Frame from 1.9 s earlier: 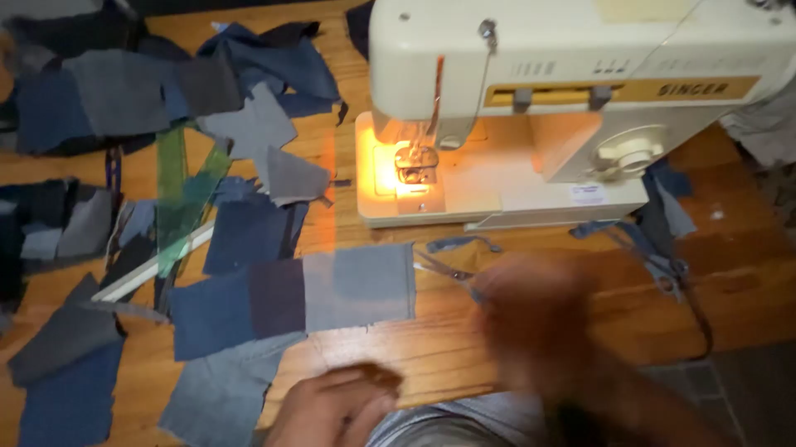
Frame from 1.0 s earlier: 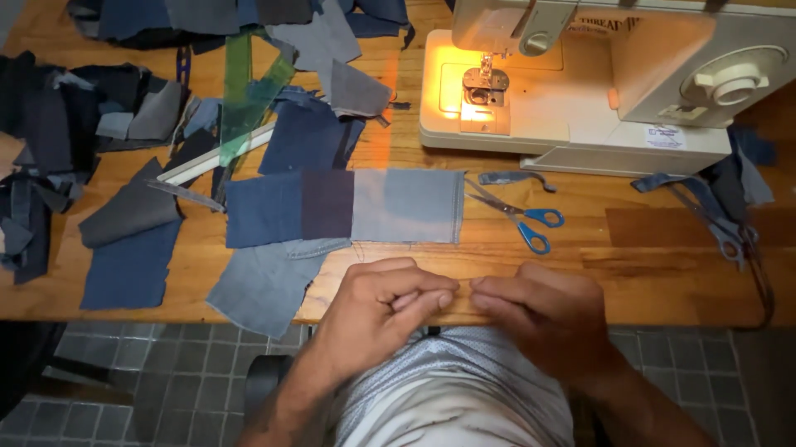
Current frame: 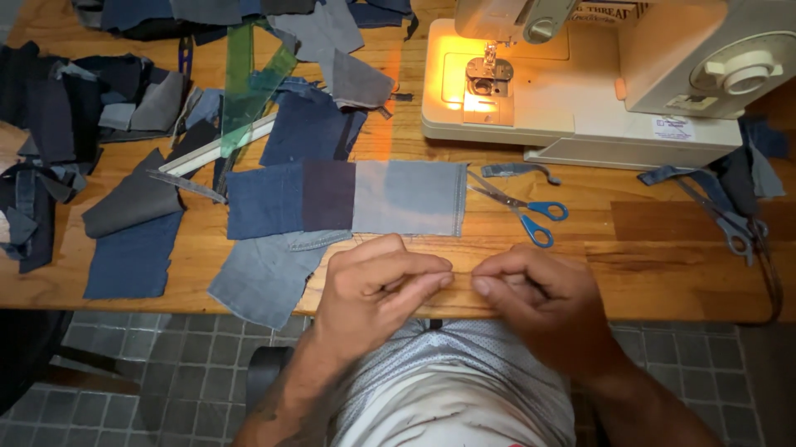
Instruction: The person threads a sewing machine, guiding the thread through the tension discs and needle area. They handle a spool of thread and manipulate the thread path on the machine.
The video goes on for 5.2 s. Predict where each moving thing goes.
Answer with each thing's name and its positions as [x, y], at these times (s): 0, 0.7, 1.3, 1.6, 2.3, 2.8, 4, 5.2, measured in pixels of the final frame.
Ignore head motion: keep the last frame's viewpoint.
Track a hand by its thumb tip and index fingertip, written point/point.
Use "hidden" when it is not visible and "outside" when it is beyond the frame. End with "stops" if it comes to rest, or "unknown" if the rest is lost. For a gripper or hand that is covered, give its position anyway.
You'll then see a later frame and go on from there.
small clear plastic bobbin: hidden hidden [430, 276] [436, 274] [431, 273] [433, 277] [449, 292] [455, 294]
left hand: [448, 276]/[446, 269] [456, 280]/[461, 277] [434, 290]/[444, 269] [454, 293]/[436, 259] [439, 290]/[444, 247] [437, 298]/[418, 271] [458, 314]/[432, 285] [457, 303]/[440, 289]
right hand: [479, 282]/[481, 284] [471, 284]/[470, 270] [484, 283]/[494, 284] [484, 294]/[490, 296] [474, 304]/[482, 306] [472, 310]/[484, 310] [474, 300]/[476, 297] [476, 296]/[478, 296]

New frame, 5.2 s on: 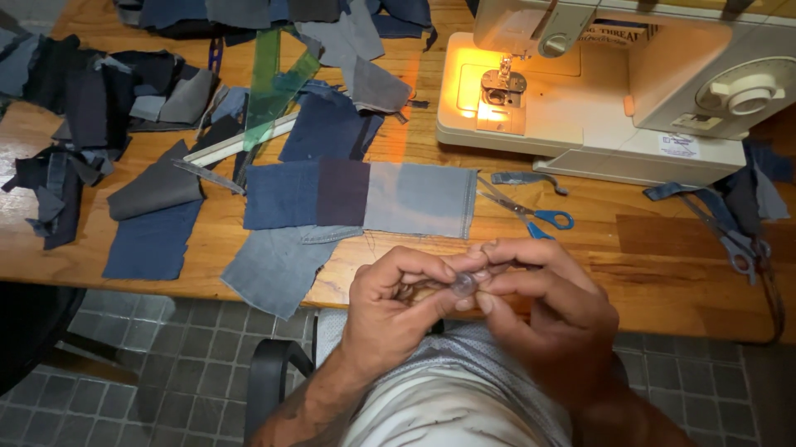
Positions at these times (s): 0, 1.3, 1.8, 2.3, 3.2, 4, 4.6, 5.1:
small clear plastic bobbin: [463, 286] [469, 287] [476, 282] [470, 281] [492, 279] [534, 266] [599, 231] outside
left hand: [465, 295]/[449, 279] [468, 294]/[461, 279] [470, 293]/[474, 267] [470, 298]/[460, 288] [489, 287]/[477, 278] [530, 271]/[527, 256] [594, 231]/[590, 219] outside
right hand: [483, 289]/[485, 287] [486, 290]/[493, 289] [482, 285]/[487, 279] [483, 288]/[487, 276] [502, 283]/[508, 278] [550, 272]/[565, 270] [673, 252]/[668, 246] outside

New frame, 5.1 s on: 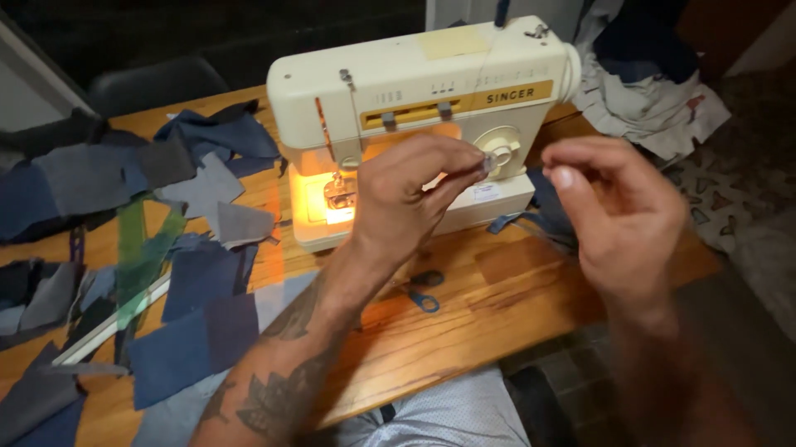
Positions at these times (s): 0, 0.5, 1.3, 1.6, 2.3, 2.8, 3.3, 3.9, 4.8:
small clear plastic bobbin: [489, 163] [522, 166] [538, 197] [540, 199] [535, 199] [535, 215] [537, 235] [513, 223] [505, 235]
thin dark thread strand: [520, 163] [499, 62] [510, 60] [510, 61] [498, 60] stops
left hand: [487, 170]/[479, 163] [519, 186]/[517, 174] [520, 209]/[531, 155] [514, 207]/[517, 211] [518, 233]/[526, 212] [509, 243]/[518, 223] [518, 246]/[525, 239] [509, 240]/[516, 234] [500, 210]/[496, 215]
right hand: [561, 164]/[555, 155] [511, 189]/[529, 160] [543, 199]/[554, 180] [542, 202]/[556, 195] [529, 205]/[549, 210] [521, 229]/[539, 210] [531, 254]/[546, 230] [507, 233]/[520, 217] [498, 250]/[514, 238]

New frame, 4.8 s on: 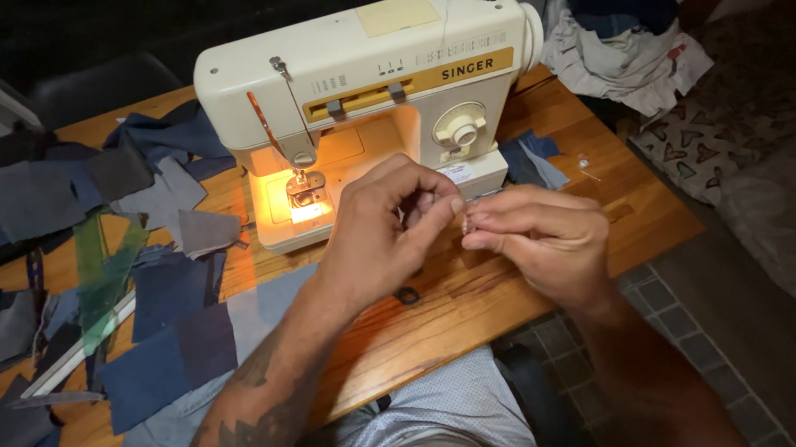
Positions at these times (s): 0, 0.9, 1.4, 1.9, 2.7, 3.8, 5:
small clear plastic bobbin: [468, 223] [474, 228] [470, 207] [466, 224] [500, 148] outside outside
thin dark thread strand: [444, 30] [444, 29] [443, 32] [444, 31] [442, 33] [462, 42] [470, 35]
left hand: [458, 199]/[455, 204] [457, 218]/[453, 216] [464, 225]/[464, 220] [457, 208]/[454, 204] [474, 141]/[476, 149] [444, 84]/[448, 86] [444, 100]/[447, 100]
right hand: [461, 241]/[477, 226] [465, 245]/[478, 225] [462, 218]/[474, 203] [462, 236]/[474, 228] [497, 163]/[501, 148] outside outside

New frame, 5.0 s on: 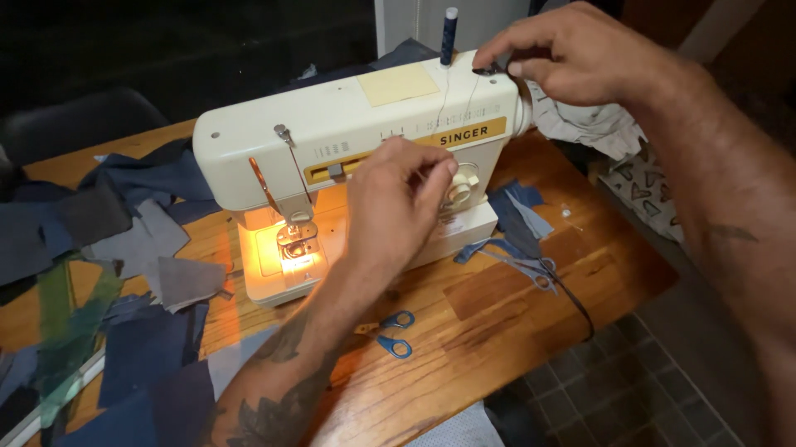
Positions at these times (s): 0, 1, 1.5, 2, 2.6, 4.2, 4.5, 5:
thin dark thread strand: [470, 102] [320, 143] [282, 149] [305, 165] [296, 143] [408, 110] [431, 93] [452, 87]
left hand: [447, 164]/[450, 163] [260, 168]/[270, 180] [263, 166]/[263, 166] [270, 173]/[271, 177] [283, 158]/[281, 161] [364, 153]/[364, 161] [393, 143]/[392, 147] [415, 128]/[415, 126]
right hand: [515, 68]/[479, 63] [379, 158]/[345, 129] [306, 129]/[281, 113] [328, 146]/[332, 146] [304, 122]/[294, 110] [457, 12]/[463, 3] [481, 34]/outside [505, 27]/[446, 10]

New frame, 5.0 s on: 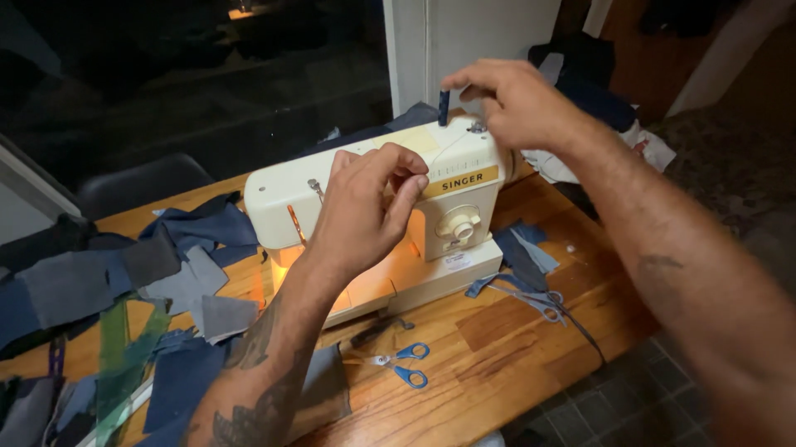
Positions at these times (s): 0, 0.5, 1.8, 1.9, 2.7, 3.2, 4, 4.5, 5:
small clear plastic bobbin: [478, 125] [478, 125] hidden hidden [474, 119] [481, 96] hidden hidden hidden
thin dark thread strand: [448, 147] [449, 149] [427, 140] [428, 139] [440, 145] [440, 143] [438, 137] [427, 135] hidden
left hand: [420, 179]/[420, 178] [422, 181]/[422, 180] [390, 162]/[394, 165] [391, 163]/[394, 162] [393, 156]/[396, 161] [393, 155]/[397, 157] [401, 152]/[399, 153] [395, 150]/[395, 152] [367, 186]/[360, 187]
right hand: [493, 96]/[444, 86] [496, 96]/[446, 88] [468, 90]/[442, 91] [469, 89]/[443, 89] [478, 119]/[470, 112] [480, 102]/[471, 94] [477, 68]/[468, 58] unknown

